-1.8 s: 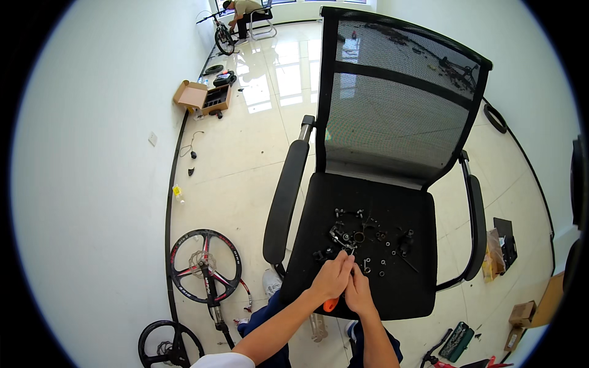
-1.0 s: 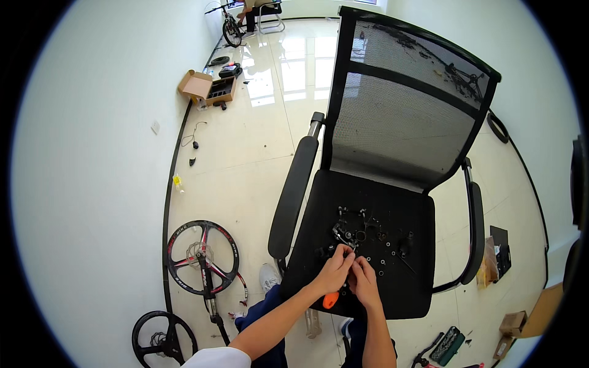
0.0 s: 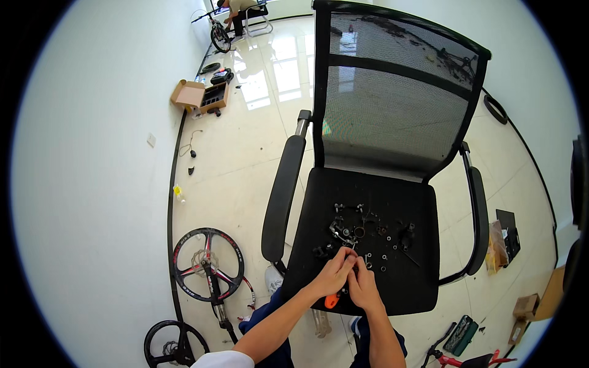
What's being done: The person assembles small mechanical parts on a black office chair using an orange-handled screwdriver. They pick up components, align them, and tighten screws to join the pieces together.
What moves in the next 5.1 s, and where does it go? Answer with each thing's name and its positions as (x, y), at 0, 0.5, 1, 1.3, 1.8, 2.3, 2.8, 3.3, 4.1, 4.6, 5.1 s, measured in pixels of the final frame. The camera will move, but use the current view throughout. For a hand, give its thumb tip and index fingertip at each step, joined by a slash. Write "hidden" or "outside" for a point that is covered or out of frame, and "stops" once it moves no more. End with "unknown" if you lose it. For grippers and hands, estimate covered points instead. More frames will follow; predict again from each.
black brake caliper with bracket: (349, 265) (349, 262) (359, 272) hidden hidden hidden hidden (358, 262) (353, 255) stops
black hex key: hidden hidden (365, 257) (355, 302) hidden hidden hidden hidden hidden hidden hidden
left hand: (352, 256)/(355, 255) (350, 259)/(347, 251) (363, 284)/(364, 263) (367, 280)/(364, 275) (341, 249)/(337, 269) (319, 232)/(319, 257) (364, 281)/(366, 276) (363, 270)/(360, 251) (356, 262)/(357, 256) (355, 268)/(358, 252) (354, 261)/(356, 253)
right hand: (349, 267)/(351, 263) (346, 265)/(342, 268) (371, 254)/(366, 263) (360, 260)/(351, 260) (345, 267)/(337, 276) (334, 271)/(333, 278) (357, 263)/(353, 271) (368, 252)/(364, 266) (361, 251)/(361, 259) (359, 251)/(353, 261) (363, 247)/(356, 260)

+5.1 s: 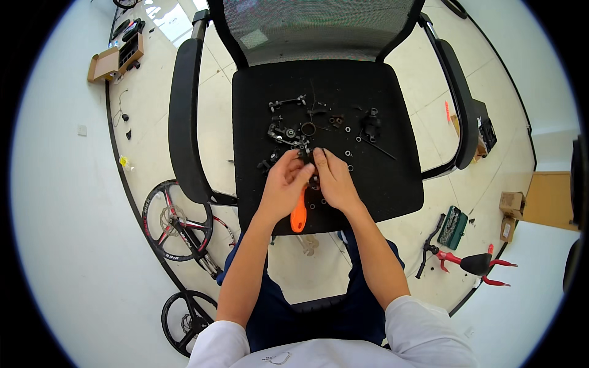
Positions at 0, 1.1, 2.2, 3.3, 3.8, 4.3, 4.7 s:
black brake caliper with bracket: (306, 160) (267, 167) (315, 193) hidden hidden hidden hidden
left hand: (311, 169)/(311, 157) (261, 143)/(267, 161) (318, 192)/(316, 183) (316, 158)/(318, 176) (314, 156)/(314, 171) (316, 162)/(320, 162) (304, 152)/(308, 158)
right hand: (317, 148)/(315, 166) (321, 160)/(322, 155) (306, 198)/(310, 194) (345, 147)/(338, 161) (340, 141)/(332, 155) (343, 143)/(334, 157) (318, 147)/(317, 148)

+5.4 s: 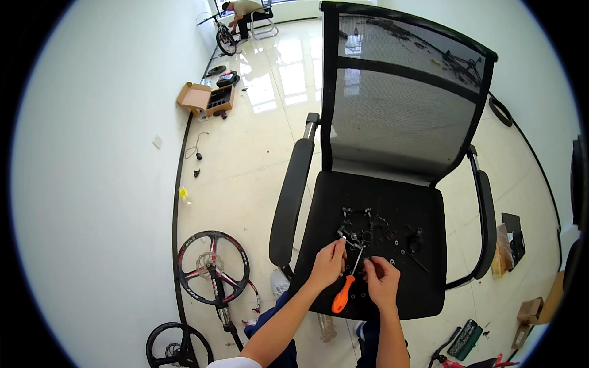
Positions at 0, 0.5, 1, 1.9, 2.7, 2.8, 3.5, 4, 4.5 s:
black brake caliper with bracket: (341, 258) (337, 260) (343, 262) (336, 260) (334, 265) (335, 265) (333, 270) (336, 264) (340, 259)
black hex key: (365, 265) (366, 251) (382, 251) (374, 262) (348, 270) (348, 270) (346, 270) (343, 270) (349, 268)
left hand: (343, 239)/(343, 256) (340, 243)/(345, 253) (349, 239)/(360, 242) (335, 234)/(333, 247) (334, 234)/(326, 255) (336, 234)/(327, 257) (329, 233)/(323, 254) (332, 244)/(328, 267) (330, 229)/(332, 253)
right hand: (369, 260)/(368, 259) (375, 261)/(373, 261) (393, 256)/(393, 255) (384, 251)/(370, 257) (348, 270)/(348, 284) (348, 270)/(349, 283) (344, 274)/(347, 282) (341, 273)/(339, 287) (352, 266)/(348, 278)

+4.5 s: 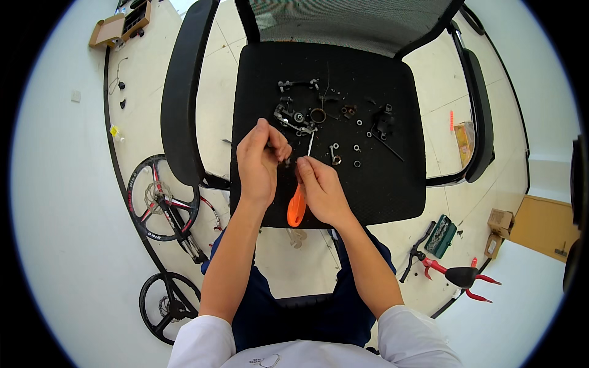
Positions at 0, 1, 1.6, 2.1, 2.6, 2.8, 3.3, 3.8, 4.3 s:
black brake caliper with bracket: (280, 155) (279, 169) (268, 167) (281, 144) (271, 143) (285, 155) (298, 164) (296, 153) (302, 155)
black hex key: (298, 164) (294, 177) (282, 175) (295, 157) (315, 154) (317, 146) (313, 149) (303, 146) (309, 149)
left hand: (257, 115)/(267, 148) (263, 123)/(262, 154) (243, 126)/(251, 157) (271, 124)/(286, 130) (260, 118)/(272, 133) (278, 127)/(292, 148) (300, 140)/(305, 165) (292, 138)/(298, 162) (301, 140)/(304, 155)
right hand: (300, 161)/(299, 177) (296, 180)/(303, 178) (280, 182)/(286, 180) (297, 164)/(298, 169) (322, 150)/(324, 178) (323, 145)/(322, 169) (314, 154)/(313, 159) (303, 153)/(304, 156) (311, 153)/(310, 154)

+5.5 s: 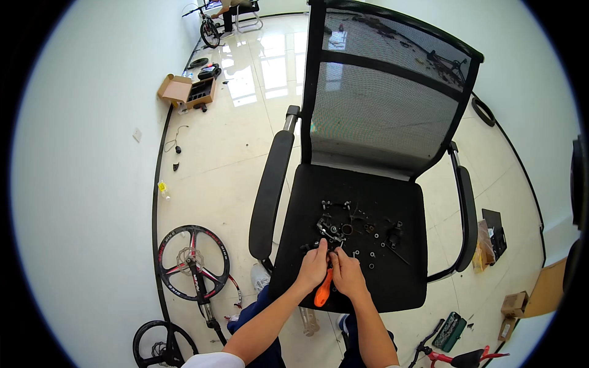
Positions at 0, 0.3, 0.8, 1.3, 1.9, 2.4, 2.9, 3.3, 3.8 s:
left hand: (323, 238)/(326, 262) (327, 242)/(328, 262) (328, 238)/(328, 260) (326, 238)/(324, 260) (320, 232)/(322, 254) (319, 235)/(320, 253) (320, 232)/(323, 258) (312, 228)/(316, 257) (320, 232)/(324, 260)
right hand: (331, 255)/(334, 257) (333, 254)/(334, 258) (334, 254)/(337, 259) (329, 259)/(329, 263) (330, 257)/(331, 263) (327, 259)/(329, 269) (328, 259)/(333, 265) (337, 252)/(338, 259) (332, 257)/(329, 265)

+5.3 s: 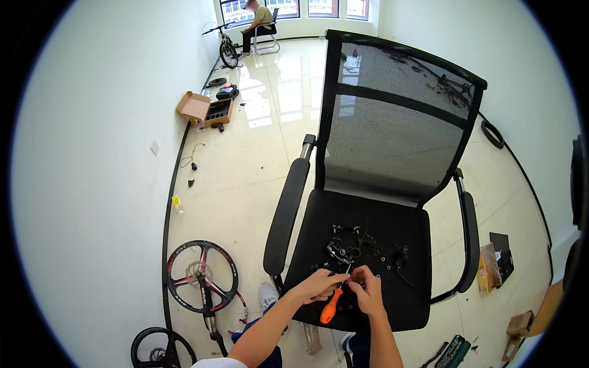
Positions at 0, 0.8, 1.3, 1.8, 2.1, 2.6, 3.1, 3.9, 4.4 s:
orange-handled screwdriver: (337, 294) (337, 294) (266, 286) (227, 261) stops
black brake caliper with bracket: (333, 280) (324, 278) (324, 266) (323, 267) (329, 273) stops
black hex key: (349, 280) (335, 282) (359, 273) (354, 266) (352, 267) (346, 270) (349, 267) (345, 268) (345, 272)
left hand: (345, 274)/(333, 286) (329, 262)/(321, 280) (317, 246)/(316, 268) (321, 248)/(323, 268) (332, 261)/(332, 271) (328, 264)/(335, 258) (330, 263)/(339, 254) (328, 258)/(336, 261) (330, 258)/(332, 267)
right hand: (350, 281)/(355, 279) (340, 282)/(346, 288) (355, 274)/(353, 292) (354, 271)/(352, 288) (350, 273)/(349, 284) (349, 271)/(344, 277) (353, 272)/(347, 280) (348, 273)/(342, 275) (346, 277)/(343, 274)

